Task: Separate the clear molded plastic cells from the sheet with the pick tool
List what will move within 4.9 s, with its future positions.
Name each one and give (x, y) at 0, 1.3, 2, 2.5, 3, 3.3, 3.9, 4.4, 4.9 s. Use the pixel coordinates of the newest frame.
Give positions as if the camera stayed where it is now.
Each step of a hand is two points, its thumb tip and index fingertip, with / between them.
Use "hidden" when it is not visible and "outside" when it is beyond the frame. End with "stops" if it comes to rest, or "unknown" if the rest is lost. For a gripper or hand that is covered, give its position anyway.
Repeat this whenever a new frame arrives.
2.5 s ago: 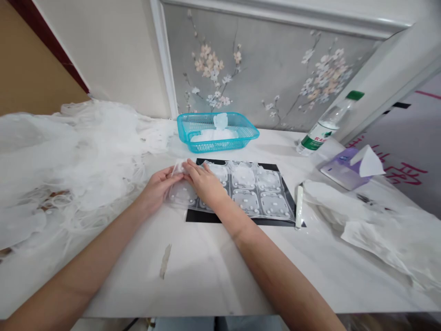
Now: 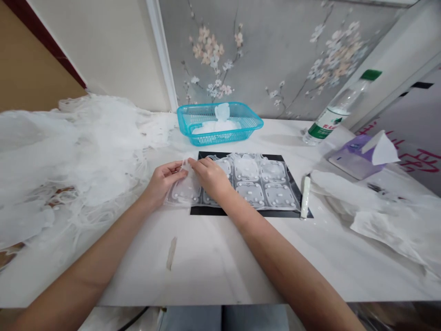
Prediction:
clear molded plastic cell sheet: (234, 182) (237, 184) (235, 184) (235, 184) (231, 186) (224, 187) (237, 174) stops
translucent square plastic cell: (184, 189) (191, 193) (189, 196) (189, 197) (182, 195) (176, 196) (191, 201) (182, 204) (179, 198)
left hand: (190, 172)/(190, 166) (193, 170)/(188, 174) (191, 172)/(171, 183) (191, 173)/(172, 183) (171, 171)/(171, 179) (178, 169)/(172, 174) (183, 189)/(167, 195) (177, 190)/(161, 195) (175, 182)/(160, 190)
right hand: (196, 168)/(187, 160) (199, 172)/(191, 170) (198, 176)/(192, 175) (191, 177)/(192, 177) (236, 142)/(235, 146) (262, 140)/(260, 144) (198, 228)/(200, 188) (200, 207)/(201, 188) (208, 190)/(199, 183)

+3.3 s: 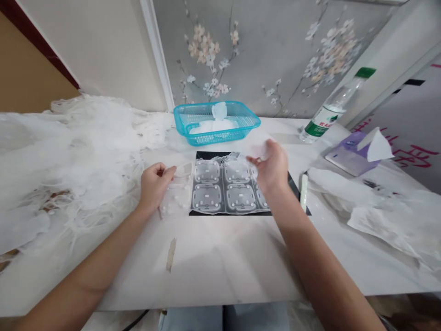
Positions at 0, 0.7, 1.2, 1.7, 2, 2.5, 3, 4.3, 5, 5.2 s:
clear molded plastic cell sheet: (223, 187) (236, 174) stops
translucent square plastic cell: (175, 198) (190, 203) (181, 207) (177, 200) (174, 200) (179, 185) (199, 181) (196, 184) (194, 174) (190, 168)
left hand: (176, 170)/(170, 175) (182, 190)/(165, 197) (175, 192)/(159, 198) (173, 184)/(158, 193) (172, 183)/(154, 192) unknown
right hand: (260, 140)/(258, 144) (197, 231)/(199, 189) (199, 210)/(199, 190) (207, 191)/(197, 184) (204, 192)/(197, 185) (203, 182)/(204, 189) (211, 181)/(215, 184) (218, 176)/(219, 183) (220, 179)/(219, 183) (224, 181)/(224, 184)

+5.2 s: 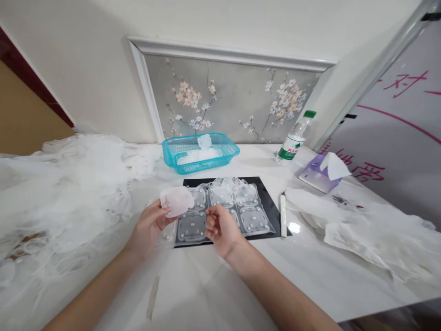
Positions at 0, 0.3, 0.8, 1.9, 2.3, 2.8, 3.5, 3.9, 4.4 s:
clear molded plastic cell sheet: (215, 206) (215, 206) (215, 206) (216, 212) (218, 211) (220, 211) (219, 216) (216, 221) (205, 220)
translucent square plastic cell: (177, 200) (164, 188) hidden hidden hidden hidden hidden hidden hidden
left hand: (174, 205)/(181, 195) (166, 197)/(166, 187) (185, 162)/(189, 152) (193, 215)/(196, 201) (194, 207)/(196, 199) (197, 219)/(199, 201) (195, 219)/(198, 192) (188, 228)/(196, 201) (176, 213)/(181, 209)
right hand: (210, 210)/(210, 213) (211, 211)/(210, 213) (210, 210)/(208, 210) (207, 211)/(200, 211) (204, 210)/(199, 206) (202, 214)/(200, 209) (212, 197)/(210, 198) (246, 180)/(241, 183) (293, 176)/(287, 174)

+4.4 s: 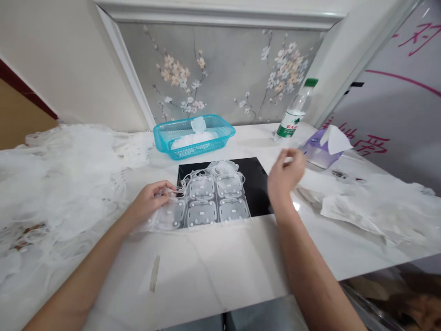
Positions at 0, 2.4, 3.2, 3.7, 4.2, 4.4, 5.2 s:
clear molded plastic cell sheet: (200, 202) (197, 202) (205, 203) (202, 203) (201, 202) (199, 201) (210, 203)
left hand: (170, 198)/(175, 194) (160, 195)/(164, 174) (192, 203)/(190, 189) (197, 200)/(189, 187) (195, 197)/(187, 184) (193, 197)/(186, 188) (196, 202)/(193, 195)
right hand: (288, 152)/(283, 151) (209, 181)/(209, 171) (203, 194)/(204, 197) (205, 182)/(204, 185) (211, 175)/(209, 178) (200, 190)/(197, 188) (247, 153)/(242, 158)

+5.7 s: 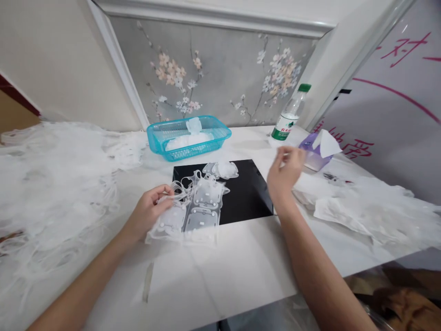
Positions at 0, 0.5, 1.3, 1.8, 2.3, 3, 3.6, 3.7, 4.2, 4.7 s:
clear molded plastic cell sheet: (189, 210) (187, 212) (185, 209) (192, 215) (193, 242) (188, 203) (203, 200) (203, 200) (210, 191) (218, 194)
left hand: (174, 201)/(171, 201) (170, 198)/(179, 191) (193, 202)/(187, 194) (199, 208)/(192, 195) (198, 243)/(202, 232) (187, 199)/(171, 181) (177, 203)/(167, 209) (182, 202)/(175, 207) (190, 198)/(188, 202) (197, 211)/(193, 200)
right hand: (280, 149)/(274, 151) (204, 210)/(207, 202) (189, 205)/(189, 198) (219, 174)/(218, 177) (295, 151)/(290, 154) (203, 205)/(205, 205) (223, 180)/(218, 169) (198, 202)/(194, 181) (211, 181)/(207, 177) (194, 207)/(195, 202)

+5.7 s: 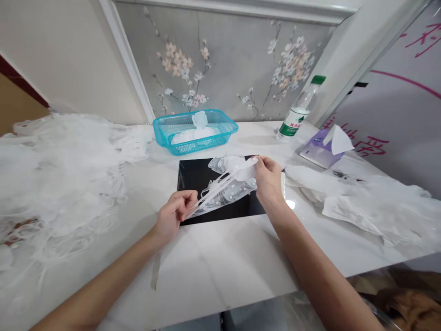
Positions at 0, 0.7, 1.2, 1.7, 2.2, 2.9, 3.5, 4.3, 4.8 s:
translucent square plastic cell: hidden (200, 191) (215, 187) (207, 181) (207, 183) (214, 174) (175, 189) (178, 194) (177, 190)
left hand: (191, 210)/(183, 213) (198, 196)/(186, 210) (193, 189)/(182, 208) (200, 195)/(192, 191) (196, 198)/(197, 196) (200, 200)/(198, 198) (188, 184)/(188, 181) (196, 197)/(192, 197) (193, 190)/(192, 186)
right hand: (255, 157)/(250, 160) (205, 188)/(204, 197) (213, 174)/(213, 184) (206, 181)/(211, 185) (201, 194)/(209, 184) (215, 182)/(220, 172) (200, 199)/(194, 176) (201, 196)/(199, 205) (275, 164)/(287, 157)

